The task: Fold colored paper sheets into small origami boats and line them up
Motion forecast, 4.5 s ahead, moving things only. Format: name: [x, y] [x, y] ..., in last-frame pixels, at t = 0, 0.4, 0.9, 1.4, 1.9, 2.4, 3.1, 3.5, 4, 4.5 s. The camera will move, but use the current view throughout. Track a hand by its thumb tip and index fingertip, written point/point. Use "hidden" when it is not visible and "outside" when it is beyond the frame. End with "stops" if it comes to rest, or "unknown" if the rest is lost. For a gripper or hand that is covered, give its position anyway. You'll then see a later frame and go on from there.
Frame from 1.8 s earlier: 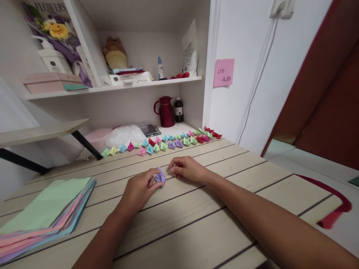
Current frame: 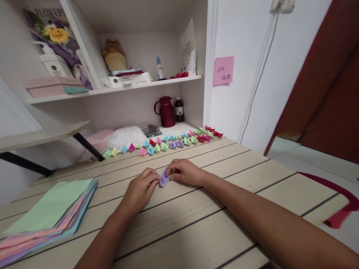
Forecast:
purple origami boat: [164, 178] [164, 178] [164, 175] [164, 174] [146, 169] [133, 164] [132, 153] [134, 152] stops
left hand: [158, 182]/[163, 183] [165, 193]/[163, 184] [165, 188]/[165, 188] [165, 182]/[164, 187] [147, 176]/[148, 180] [132, 169]/[135, 172] [131, 157]/[133, 159] [134, 156]/[135, 157] [135, 157]/[137, 159] [137, 156]/[137, 158]
right hand: [171, 179]/[167, 177] [171, 180]/[167, 180] [169, 180]/[167, 181] [170, 180]/[166, 182] [170, 164]/[168, 164] [168, 174]/[165, 175] stops

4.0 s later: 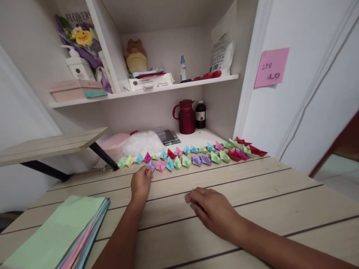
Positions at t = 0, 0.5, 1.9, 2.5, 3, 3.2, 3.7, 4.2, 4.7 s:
light green paper sheet: [59, 230] [59, 230] [59, 230] [59, 230] [55, 236] [56, 235] [67, 216] [129, 196] [198, 212]
left hand: [152, 171]/[153, 173] [155, 171]/[154, 172] [118, 186]/[125, 187] [71, 226]/[77, 227] [70, 249]/[87, 215] [65, 243]/[83, 216] [66, 237]/[78, 216] [130, 199]/[134, 175] [195, 204]/[197, 194]
right hand: [196, 206]/[188, 204] [196, 206]/[189, 205] [192, 208]/[189, 206] [192, 208]/[188, 206] [192, 208]/[188, 206] [192, 208]/[188, 206] [193, 208]/[188, 206] [198, 206]/[193, 177] [208, 211]/[195, 180]

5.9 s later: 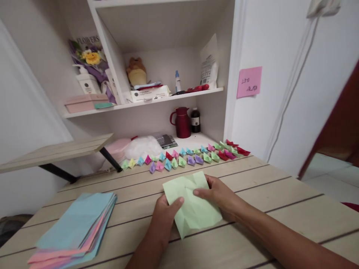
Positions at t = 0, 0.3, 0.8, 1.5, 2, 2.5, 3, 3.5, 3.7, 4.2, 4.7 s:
left hand: [185, 197]/[183, 191] [181, 200]/[181, 199] [178, 195]/[177, 203] [181, 195]/[180, 192] [181, 195]/[179, 197] [179, 194]/[177, 201] [179, 194]/[179, 194] [178, 194]/[179, 193] [179, 195]/[180, 193] [180, 195]/[180, 194] [185, 201]/[183, 197]
right hand: [195, 194]/[192, 185] [196, 185]/[196, 182] [196, 182]/[194, 180] [196, 187]/[194, 183] [199, 195]/[195, 188] [198, 191]/[198, 187] [198, 191]/[196, 187] [197, 192]/[197, 189] [197, 193]/[197, 189] [198, 194]/[198, 190] [195, 197]/[195, 190]

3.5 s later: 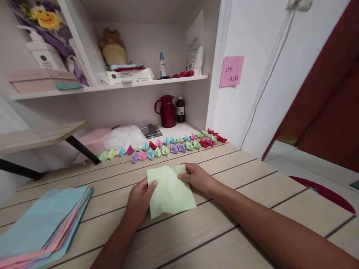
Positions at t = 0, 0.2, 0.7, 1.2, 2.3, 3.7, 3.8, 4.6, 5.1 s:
light green paper sheet: [171, 190] [171, 190] [171, 191] [173, 192] [154, 175] [166, 181] [167, 180] [167, 173] [165, 174]
left hand: [159, 182]/[160, 181] [159, 183]/[160, 181] [160, 183]/[161, 182] [165, 188]/[164, 184] [155, 175]/[151, 166] [157, 182]/[158, 172] [148, 177]/[149, 169] [165, 193]/[166, 179] [165, 192]/[170, 188]
right hand: [177, 179]/[177, 175] [177, 179]/[178, 176] [177, 180]/[178, 176] [174, 183]/[175, 177] [173, 176]/[167, 174] [178, 184]/[173, 179] [178, 179]/[174, 168] [186, 177]/[179, 156] [182, 178]/[173, 173]

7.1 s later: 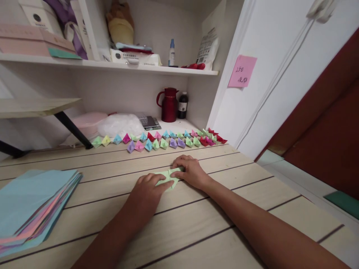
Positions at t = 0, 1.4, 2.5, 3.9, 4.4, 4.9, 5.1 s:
light green paper sheet: [168, 178] [169, 177] [158, 183] [180, 179] [183, 187] [183, 182] [186, 181]
left hand: [159, 190]/[173, 185] [155, 186]/[170, 183] [150, 175]/[154, 162] [153, 173]/[157, 170] [171, 197]/[177, 185] [164, 193]/[170, 186] [167, 191]/[171, 189]
right hand: [171, 176]/[173, 171] [176, 172]/[181, 170] [168, 182]/[170, 179] [175, 173]/[173, 167] [177, 177]/[173, 173] [185, 171]/[176, 169] [187, 177]/[178, 171]

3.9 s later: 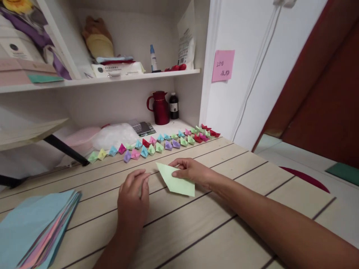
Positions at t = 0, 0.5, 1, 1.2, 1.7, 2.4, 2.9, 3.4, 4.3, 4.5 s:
light green paper sheet: [177, 182] [181, 189] [180, 185] [183, 183] [177, 183] [175, 183] [172, 182] stops
left hand: [148, 181]/[153, 177] [171, 201]/[175, 188] [164, 198]/[169, 190] [166, 196]/[170, 193] [171, 201]/[175, 190] [169, 198]/[175, 189] [165, 197]/[174, 192] [161, 201]/[178, 192] [162, 203]/[177, 196] [164, 202]/[177, 196]
right hand: [171, 177]/[169, 171] [174, 181]/[170, 176] [180, 174]/[172, 172] [182, 179]/[174, 174] [178, 174]/[170, 173] [188, 184]/[179, 183] [177, 178]/[181, 176] [178, 177]/[180, 172] [174, 185]/[174, 176] [172, 187]/[173, 178]

